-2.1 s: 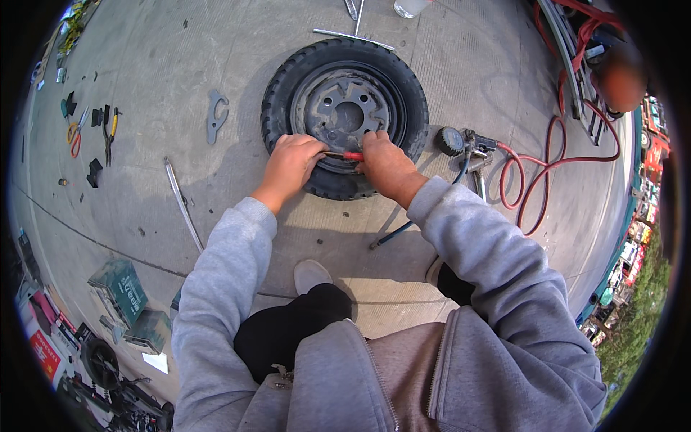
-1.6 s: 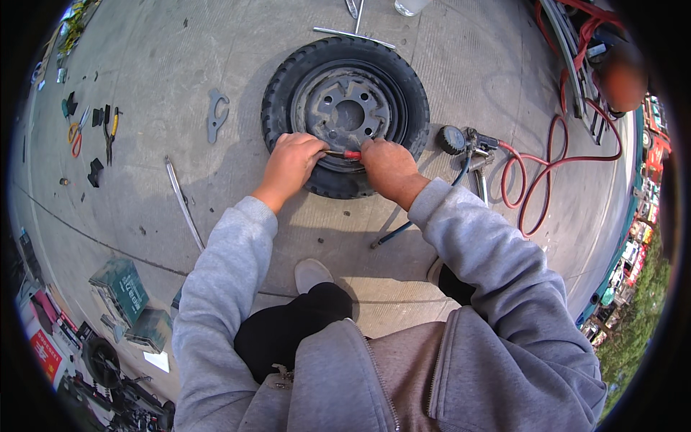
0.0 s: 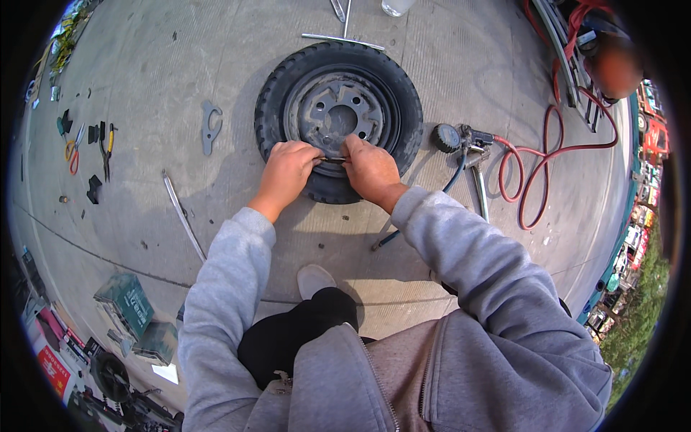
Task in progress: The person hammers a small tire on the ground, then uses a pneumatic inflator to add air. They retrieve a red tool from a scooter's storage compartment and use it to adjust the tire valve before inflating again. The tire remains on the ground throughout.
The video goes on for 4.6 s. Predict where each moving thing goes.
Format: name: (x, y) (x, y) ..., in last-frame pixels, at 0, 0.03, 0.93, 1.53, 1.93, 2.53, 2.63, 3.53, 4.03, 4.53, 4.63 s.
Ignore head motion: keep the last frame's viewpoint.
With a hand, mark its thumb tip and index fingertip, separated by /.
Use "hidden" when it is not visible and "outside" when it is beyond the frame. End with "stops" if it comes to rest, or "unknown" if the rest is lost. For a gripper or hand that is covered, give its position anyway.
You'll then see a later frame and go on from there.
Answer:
red-handled valve core tool: (339, 159) (339, 160) (438, 102) (438, 118) stops
left hand: (315, 161)/(318, 155) (316, 161)/(318, 155) (302, 194)/(303, 144) (300, 202)/(306, 149) (323, 176)/(326, 161) (322, 169)/(324, 163) (322, 169)/(324, 163) (321, 173)/(325, 170) (332, 179)/(333, 160) (324, 181)/(321, 163) (328, 183)/(316, 160)
right hand: (343, 165)/(349, 157) (344, 165)/(351, 157) (439, 96)/(444, 92) (391, 239)/(373, 228) (364, 170)/(363, 154) (362, 170)/(359, 163) (360, 170)/(358, 161) (355, 171)/(352, 162) (354, 181)/(344, 159) (484, 142)/(489, 120) (475, 157)/(477, 129)

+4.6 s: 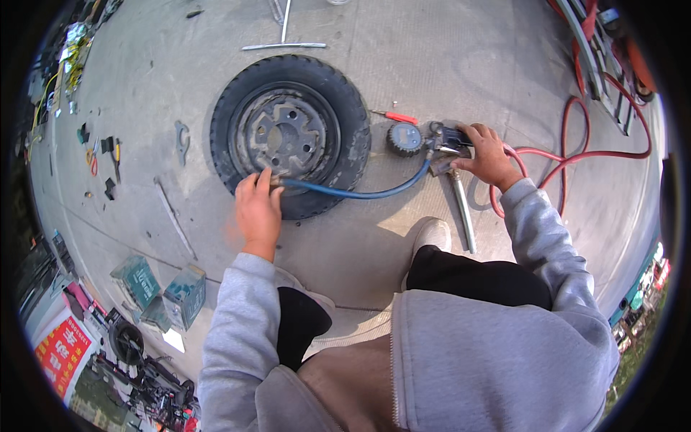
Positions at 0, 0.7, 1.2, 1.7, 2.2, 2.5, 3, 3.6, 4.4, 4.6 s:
tire inflator with gauge and blue hose: (437, 138) (445, 147) (446, 154) (447, 153) (446, 153) (445, 153) (445, 153) (450, 150) stops
left hand: (280, 190)/(265, 169) (268, 178)/(241, 174) (284, 185)/(284, 169) (280, 186)/(283, 173) (279, 184)/(283, 172) (279, 184)/(282, 172) (278, 185)/(282, 171) (237, 187)/(243, 182) unknown
right hand: (460, 160)/(465, 126) (464, 165)/(462, 135) (462, 170)/(464, 137) stops

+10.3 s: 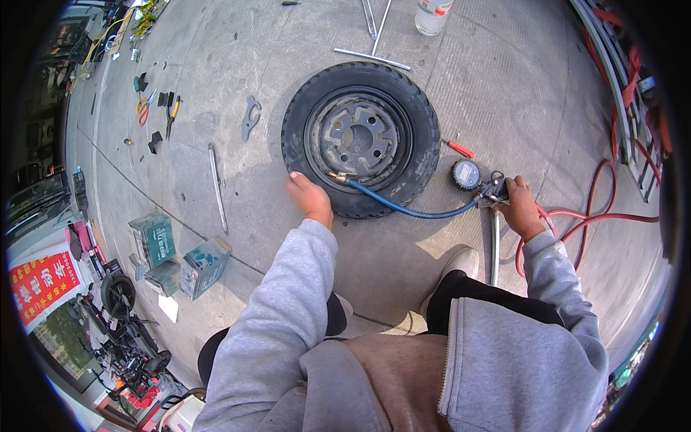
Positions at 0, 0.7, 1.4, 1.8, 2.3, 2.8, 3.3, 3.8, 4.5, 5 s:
tire inflator with gauge and blue hose: (491, 188) (489, 188) (489, 188) (491, 186) (493, 187) (493, 187) (508, 175) stops
left hand: (291, 173)/(297, 172) (290, 173)/(297, 171) (291, 172)/(293, 171) (298, 167)/(288, 162) (332, 175)/(337, 169) (334, 179)/(339, 169) (333, 175)/(334, 173) (332, 176)/(332, 173) (332, 173)/(332, 169) (324, 169)/(324, 166)
right hand: (498, 208)/(505, 184) (499, 208)/(505, 185) (500, 207)/(505, 185) (494, 199)/(500, 173) (349, 189)/(359, 176) (347, 191)/(354, 180) (431, 181)/(435, 177) (458, 133)/(456, 128) (344, 166)/(344, 164) (334, 170)/(333, 171)

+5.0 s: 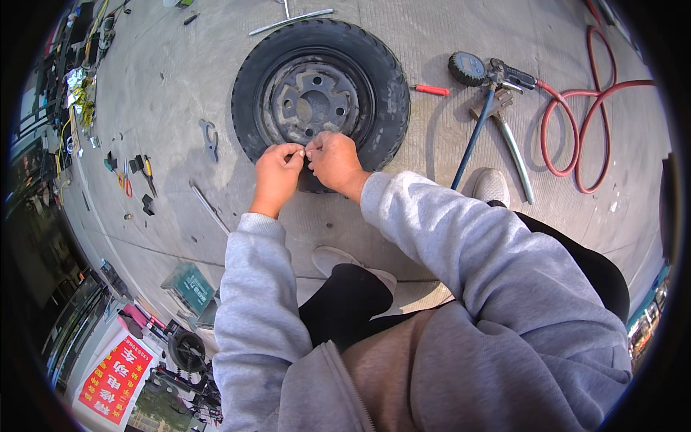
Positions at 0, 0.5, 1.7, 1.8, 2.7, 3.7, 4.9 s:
red-handled valve core tool: (429, 89) (429, 89) (429, 89) (429, 89) (429, 89) (422, 53) (314, 153)
right hand: (310, 149)/(309, 150) (309, 149)/(307, 150) (309, 150)/(309, 147) (310, 149)/(310, 147) (302, 142)/(308, 144) (426, 66)/(429, 59) (337, 158)/(320, 151)

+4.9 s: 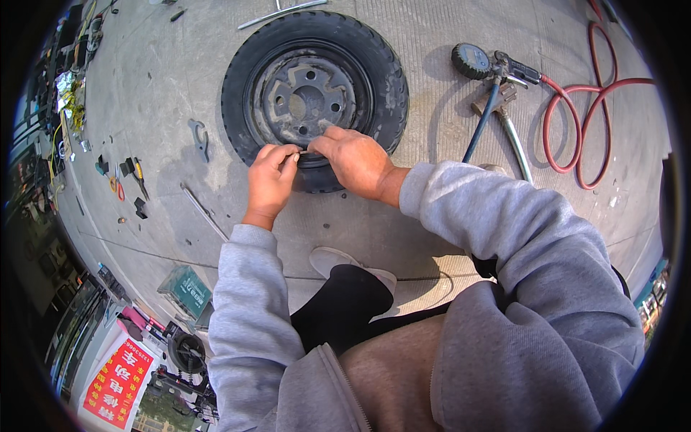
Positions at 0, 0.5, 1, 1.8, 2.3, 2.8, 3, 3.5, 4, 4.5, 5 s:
right hand: (333, 156)/(315, 150) (333, 163)/(312, 152) (329, 163)/(316, 153) (315, 150)/(324, 138) (319, 154)/(330, 142) (315, 155)/(329, 147) (318, 155)/(329, 143) (322, 158)/(332, 146) (314, 160)/(326, 147) (310, 155)/(325, 145) (313, 160)/(327, 150)

